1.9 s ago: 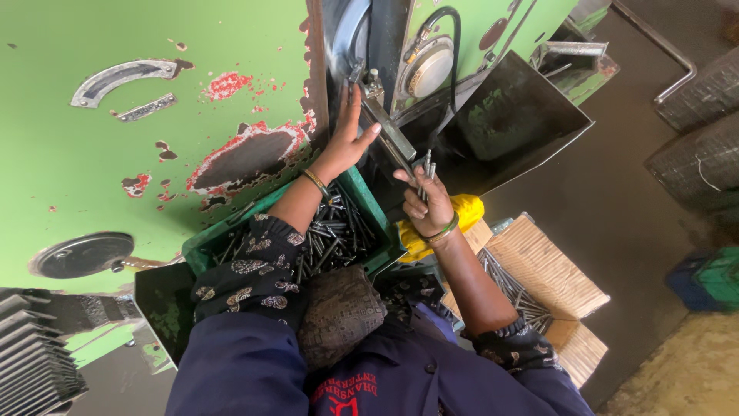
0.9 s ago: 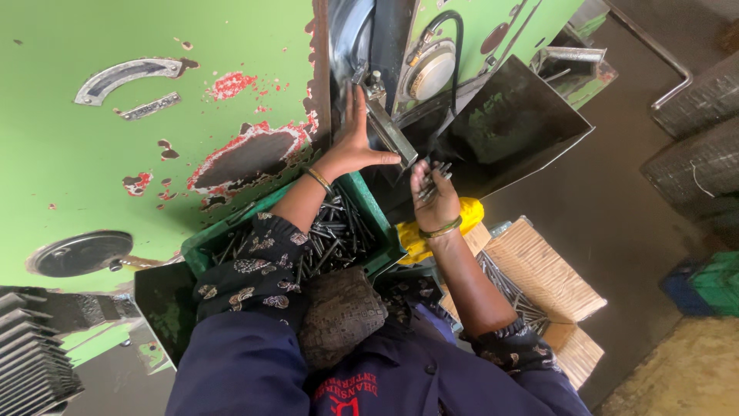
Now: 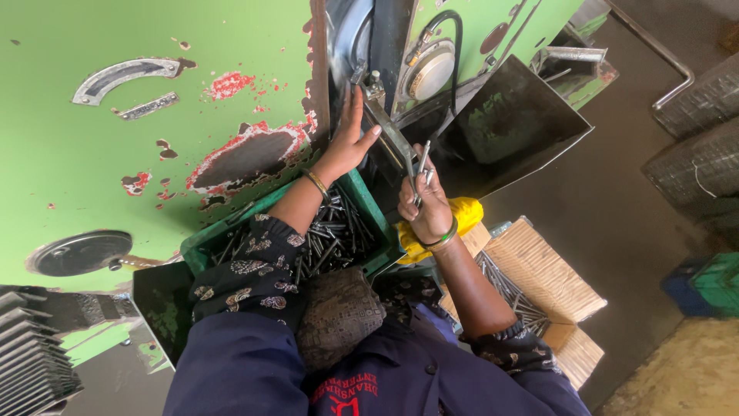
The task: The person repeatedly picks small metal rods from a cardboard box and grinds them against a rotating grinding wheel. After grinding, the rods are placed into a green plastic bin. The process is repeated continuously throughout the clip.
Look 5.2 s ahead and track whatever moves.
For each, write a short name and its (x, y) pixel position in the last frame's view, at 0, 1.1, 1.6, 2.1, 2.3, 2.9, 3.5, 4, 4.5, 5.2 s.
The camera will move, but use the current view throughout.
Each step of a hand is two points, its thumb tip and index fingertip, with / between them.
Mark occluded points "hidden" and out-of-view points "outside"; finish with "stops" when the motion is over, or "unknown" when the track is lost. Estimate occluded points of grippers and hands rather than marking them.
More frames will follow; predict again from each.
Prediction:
bunch of small metal rods: (421, 176) (428, 179) (425, 174) (417, 185) (420, 185) (422, 188) (424, 194) (412, 186) (425, 183) (419, 187)
left hand: (380, 129)/(356, 85) (394, 159)/(352, 84) (383, 137)/(355, 87) (395, 155)/(353, 84) (391, 147)/(355, 86) (396, 162)/(353, 85) (385, 137)/(357, 87) (382, 128)/(358, 85) (384, 134)/(357, 86) (386, 142)/(355, 85)
right hand: (424, 176)/(416, 149) (435, 169)/(428, 166) (431, 169)/(423, 154) (425, 171)/(413, 148) (432, 169)/(416, 154) (427, 171)/(427, 150) (441, 168)/(424, 169) (425, 170)/(421, 178) (425, 171)/(419, 172) (436, 169)/(428, 165)

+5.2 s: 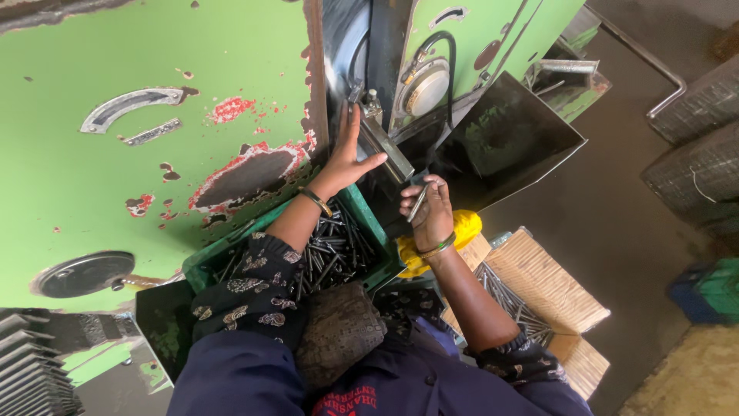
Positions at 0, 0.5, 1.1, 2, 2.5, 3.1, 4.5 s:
bunch of small metal rods: (418, 201) (407, 193) (399, 177) hidden hidden hidden hidden
left hand: (384, 158)/(353, 103) (376, 147)/(353, 106) (387, 160)/(353, 103) (375, 139)/(354, 102) (378, 148)/(354, 103) (373, 138)/(355, 104) (365, 125)/(347, 110)
right hand: (434, 183)/(426, 179) (433, 183)/(425, 185) (421, 187)/(415, 184) (415, 189)/(415, 186) (415, 189)/(414, 186) stops

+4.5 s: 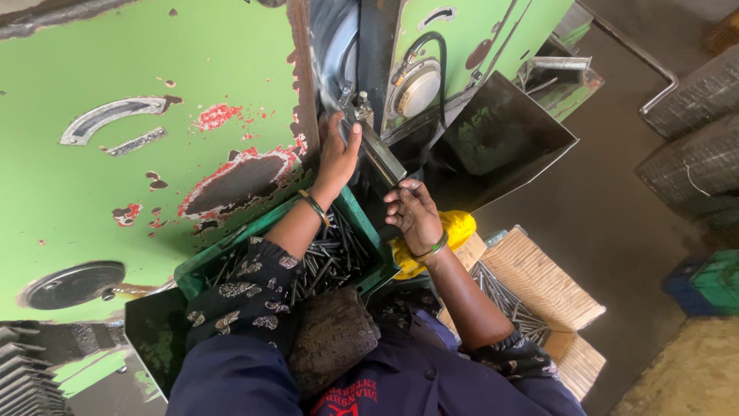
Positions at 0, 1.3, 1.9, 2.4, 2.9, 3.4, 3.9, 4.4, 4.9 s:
left hand: (357, 128)/(339, 113) (370, 137)/(342, 107) (400, 202)/(404, 160) (394, 210)/(403, 170) (393, 213)/(404, 174) (390, 210)/(402, 173) (392, 210)/(404, 173) (413, 233)/(439, 197) (421, 277)/(461, 247)
right hand: (407, 192)/(404, 186) (407, 193)/(404, 186) (404, 207)/(401, 187) (384, 216)/(396, 202) (384, 216)/(396, 205) (383, 216)/(395, 207) (382, 217)/(393, 204) (405, 245)/(417, 236) (409, 283)/(422, 282)

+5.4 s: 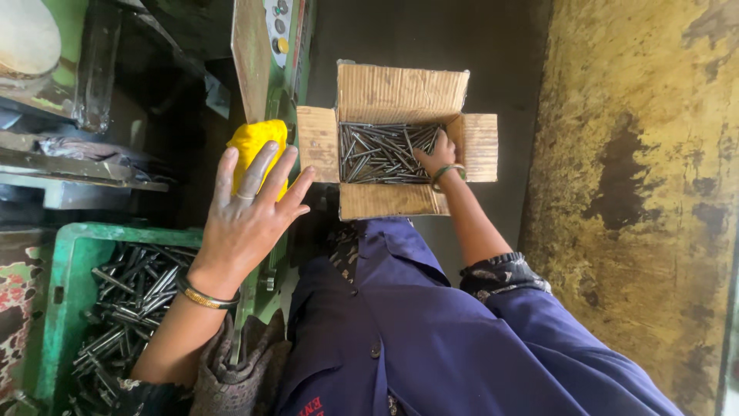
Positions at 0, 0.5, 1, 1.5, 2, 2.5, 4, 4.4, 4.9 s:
bunch of small metal rods: hidden hidden hidden hidden hidden hidden (402, 137) (404, 128) (405, 154)
left hand: (305, 212)/(308, 168) (284, 191)/(285, 157) (287, 194)/(289, 161) (275, 197)/(279, 167) (282, 198)/(293, 170) (279, 196)/(292, 169) (265, 183)/(276, 150) (265, 178)/(274, 144) (270, 147)/(262, 146)
right hand: (408, 149)/(442, 120) (403, 158)/(446, 131) (394, 173)/(399, 131) (417, 186)/(406, 126) (415, 178)/(402, 133) (404, 177)/(395, 144) (385, 129)/(378, 127) (381, 110)/(382, 119) (385, 159)/(386, 157)

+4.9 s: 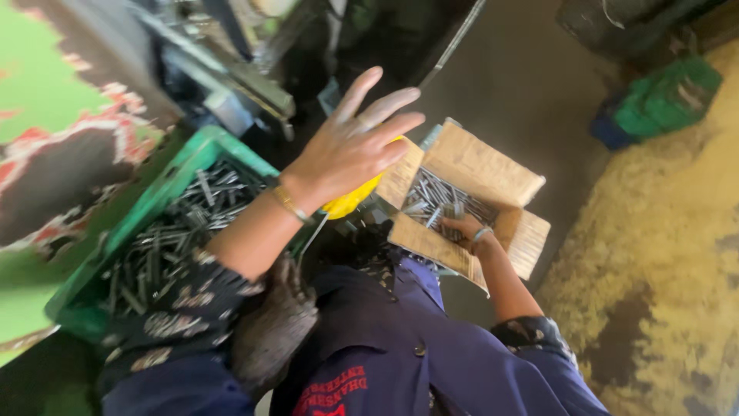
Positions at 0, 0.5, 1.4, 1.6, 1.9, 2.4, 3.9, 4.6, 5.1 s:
bunch of small metal rods: (454, 221) (425, 156) (333, 104) (343, 101) (332, 99) (331, 104) (323, 107) (337, 102) (342, 103)
left hand: (393, 155)/(386, 151) (231, 16)/(190, 1) (261, 68)/(194, 16) (255, 62)/(193, 18) (258, 68)/(192, 10) (288, 99)/(188, 12) (283, 95)/(183, 11) (281, 91)/(187, 15) (258, 70)/(188, 12)
right hand: (435, 216)/(435, 215) (430, 161)/(422, 165) (323, 88)/(320, 98) (331, 87)/(327, 87) (335, 100)/(324, 105) (320, 100)/(315, 104) (318, 95)/(313, 110) (324, 97)/(325, 79) (336, 82)/(328, 83)

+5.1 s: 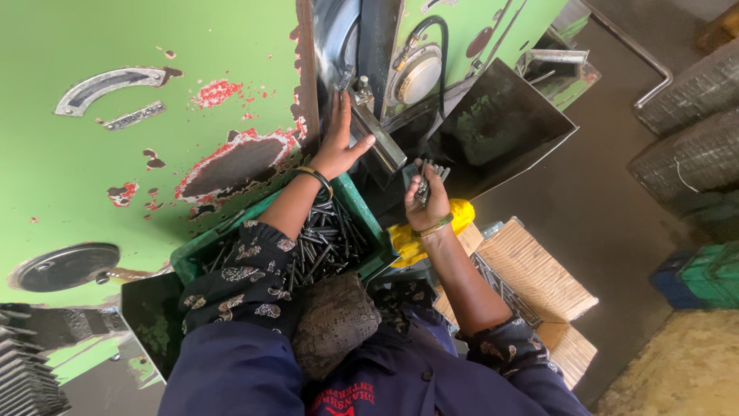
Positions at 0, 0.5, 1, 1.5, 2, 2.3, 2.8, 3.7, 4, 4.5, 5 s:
left hand: (373, 139)/(343, 89) (377, 142)/(342, 90) (374, 136)/(343, 88) (383, 159)/(342, 90) (371, 137)/(343, 91) (372, 135)/(343, 89) (375, 139)/(343, 90) (374, 142)/(341, 91) (371, 134)/(343, 89) (383, 153)/(342, 86) (383, 156)/(341, 91)
right hand: (429, 164)/(422, 163) (413, 178)/(403, 163) (416, 170)/(409, 167) (418, 171)/(414, 155) (414, 171)/(413, 177) (412, 174)/(407, 178) (417, 171)/(412, 170) (425, 170)/(416, 158) (414, 178)/(406, 153) (418, 169)/(405, 156) (427, 168)/(426, 158)

